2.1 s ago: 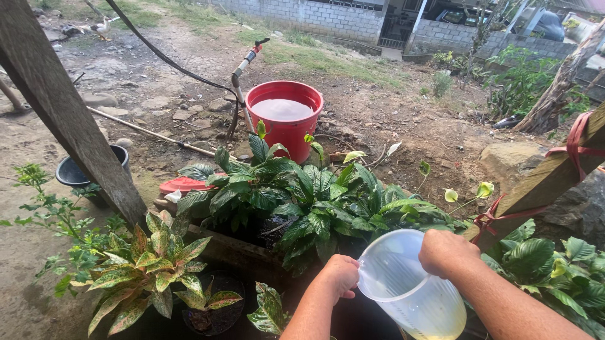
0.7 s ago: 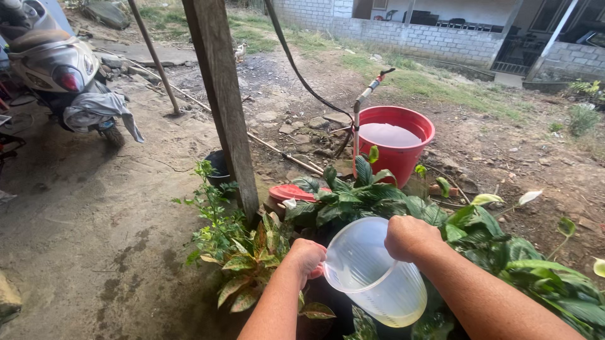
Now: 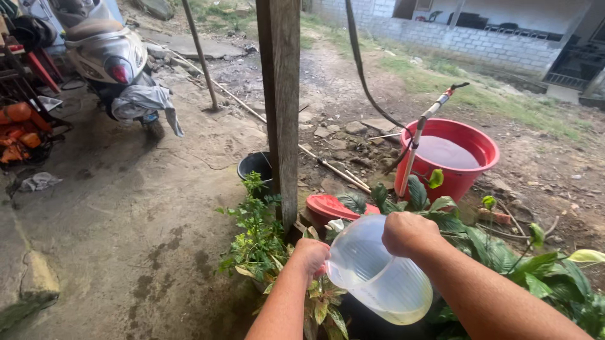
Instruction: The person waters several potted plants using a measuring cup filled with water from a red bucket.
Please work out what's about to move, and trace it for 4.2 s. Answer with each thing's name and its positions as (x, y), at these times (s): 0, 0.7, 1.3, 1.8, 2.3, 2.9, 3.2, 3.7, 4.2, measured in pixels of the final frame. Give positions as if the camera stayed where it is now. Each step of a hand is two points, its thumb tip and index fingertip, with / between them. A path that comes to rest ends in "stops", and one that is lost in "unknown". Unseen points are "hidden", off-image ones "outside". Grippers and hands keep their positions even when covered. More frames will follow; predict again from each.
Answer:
clear plastic measuring cup: (380, 270) (374, 254) (377, 256) (381, 251) (397, 255) (403, 269) (397, 269) (370, 258) (308, 231)
left hand: (329, 254)/(333, 250) (329, 243)/(332, 244) (332, 243)/(337, 242) (336, 240)/(345, 239) (351, 243)/(357, 238) (356, 256)/(362, 252) (351, 255)/(358, 253) (324, 246)/(331, 245) (275, 223)/(276, 225)
right hand: (395, 234)/(396, 235) (386, 220)/(389, 222) (389, 224)/(393, 226) (393, 219)/(396, 222) (411, 221)/(413, 224) (414, 234)/(417, 236) (409, 235)/(411, 237) (383, 225)/(385, 226) (334, 203)/(335, 208)

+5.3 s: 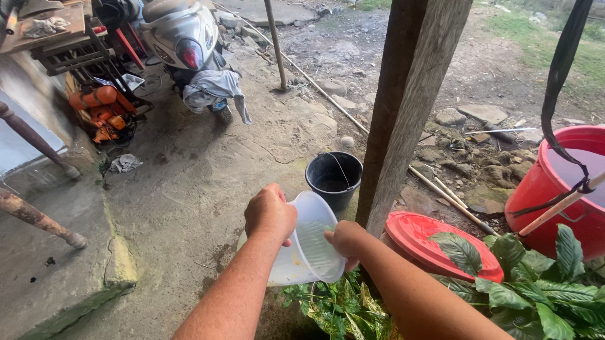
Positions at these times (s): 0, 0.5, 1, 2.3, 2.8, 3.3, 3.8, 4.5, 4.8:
clear plastic measuring cup: (298, 244) (294, 237) (295, 236) (341, 256) (364, 275) (369, 282) (393, 298) (424, 318) outside
left hand: (279, 212)/(284, 207) (277, 203)/(281, 199) (276, 203)/(280, 199) (350, 217)/(347, 205) (380, 235)/(379, 221) (390, 246)/(386, 233) (421, 266)/(415, 247) (454, 289)/(456, 267) (499, 326)/(495, 302)
right hand: (325, 232)/(339, 247) (318, 230)/(330, 244) (318, 228)/(331, 242) (372, 254)/(381, 274) (395, 275)/(404, 298) (400, 284)/(403, 301) (424, 304)/(428, 326) (454, 327)/outside outside

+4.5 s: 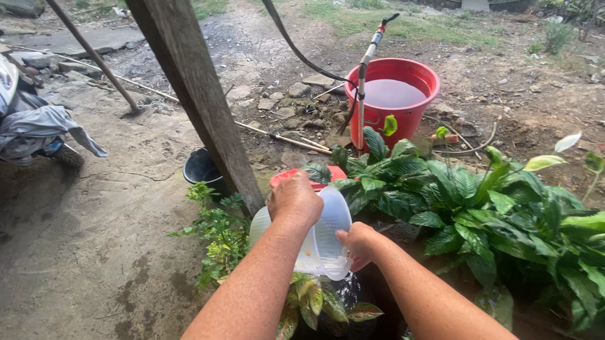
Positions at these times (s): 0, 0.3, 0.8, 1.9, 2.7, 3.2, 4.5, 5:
clear plastic measuring cup: (310, 236) (335, 245) (392, 260) (449, 280) outside outside outside outside
left hand: (307, 199)/(306, 185) (338, 207)/(334, 194) (415, 226)/(412, 216) (473, 246)/(468, 230) outside/(597, 332) outside outside outside
right hand: (337, 232)/(346, 247) (363, 239)/(373, 255) (416, 257)/(421, 275) (476, 277)/(477, 291) outside outside outside outside

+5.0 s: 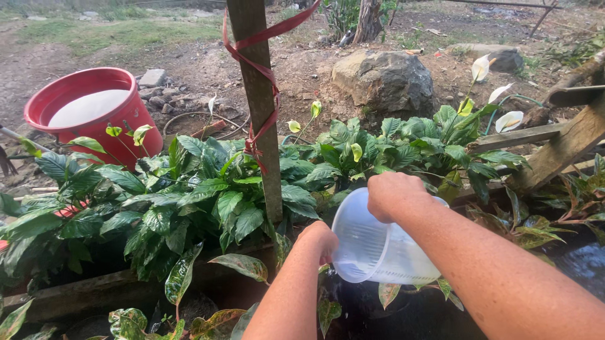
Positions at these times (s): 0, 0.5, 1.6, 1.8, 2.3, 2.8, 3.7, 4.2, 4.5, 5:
clear plastic measuring cup: (385, 241) (354, 233) (361, 235) (363, 239) (391, 242) (437, 240) (477, 240) (505, 242) (496, 244) (482, 240)
left hand: (330, 250)/(329, 253) (303, 249)/(301, 251) (307, 244)/(309, 247) (308, 243)/(308, 247) (335, 239)/(335, 245) (380, 239)/(381, 244) (420, 248)/(421, 253) (448, 247)/(446, 251) (440, 250)/(440, 252) (428, 248)/(428, 250)
right hand: (383, 201)/(382, 200) (351, 197)/(348, 195) (357, 198)/(357, 196) (367, 199)/(369, 198) (390, 197)/(398, 198) (448, 199)/(445, 198) (482, 200)/(476, 200) (515, 204)/(507, 203) (504, 208)/(498, 207) (489, 206)/(482, 202)

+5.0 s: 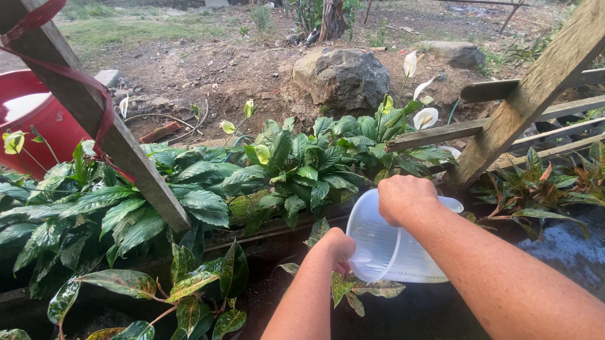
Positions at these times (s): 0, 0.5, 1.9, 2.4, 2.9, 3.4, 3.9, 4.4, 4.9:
clear plastic measuring cup: (397, 242) (389, 242) (361, 221) (372, 221) (372, 207) (371, 205) (375, 207) (386, 212) (370, 210)
left hand: (349, 251)/(353, 253) (340, 251)/(340, 249) (324, 246)/(328, 249) (334, 249)/(336, 254) (332, 234)/(339, 237) (329, 234)/(334, 238) (335, 234)/(341, 238) (341, 235)/(347, 242) (329, 235)/(336, 239)
right hand: (398, 207)/(395, 203) (387, 205)/(386, 203) (350, 188)/(347, 189) (362, 190)/(358, 189) (362, 176)/(357, 174) (359, 174)/(355, 173) (365, 176)/(360, 174) (375, 181)/(371, 180) (356, 177)/(353, 176)

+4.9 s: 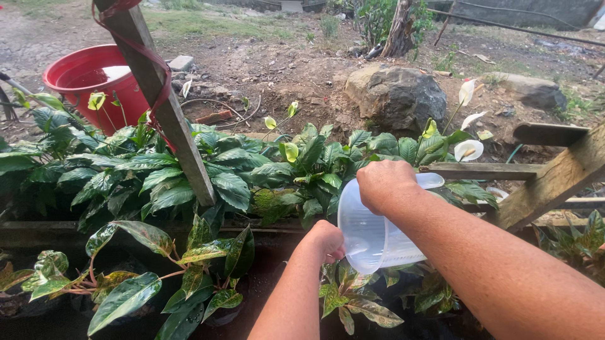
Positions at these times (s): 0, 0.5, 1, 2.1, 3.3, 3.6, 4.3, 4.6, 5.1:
clear plastic measuring cup: (384, 227) (349, 213) (296, 207) (259, 193) (227, 181) (223, 177) (225, 169) (225, 164) (213, 150)
left hand: (339, 242)/(345, 248) (309, 230)/(315, 236) (262, 233)/(265, 238) (230, 224)/(239, 227) (217, 221)/(223, 220) (212, 214)/(221, 215) (215, 208)/(222, 209) (214, 203)/(220, 205) (210, 196)/(217, 197)
right hand: (375, 190)/(374, 189) (335, 178)/(334, 176) (270, 179)/(270, 178) (220, 170)/(223, 171) (193, 166)/(199, 167) (189, 163)/(194, 165) (191, 158)/(192, 159) (189, 150)/(191, 151) (169, 148)/(171, 148)

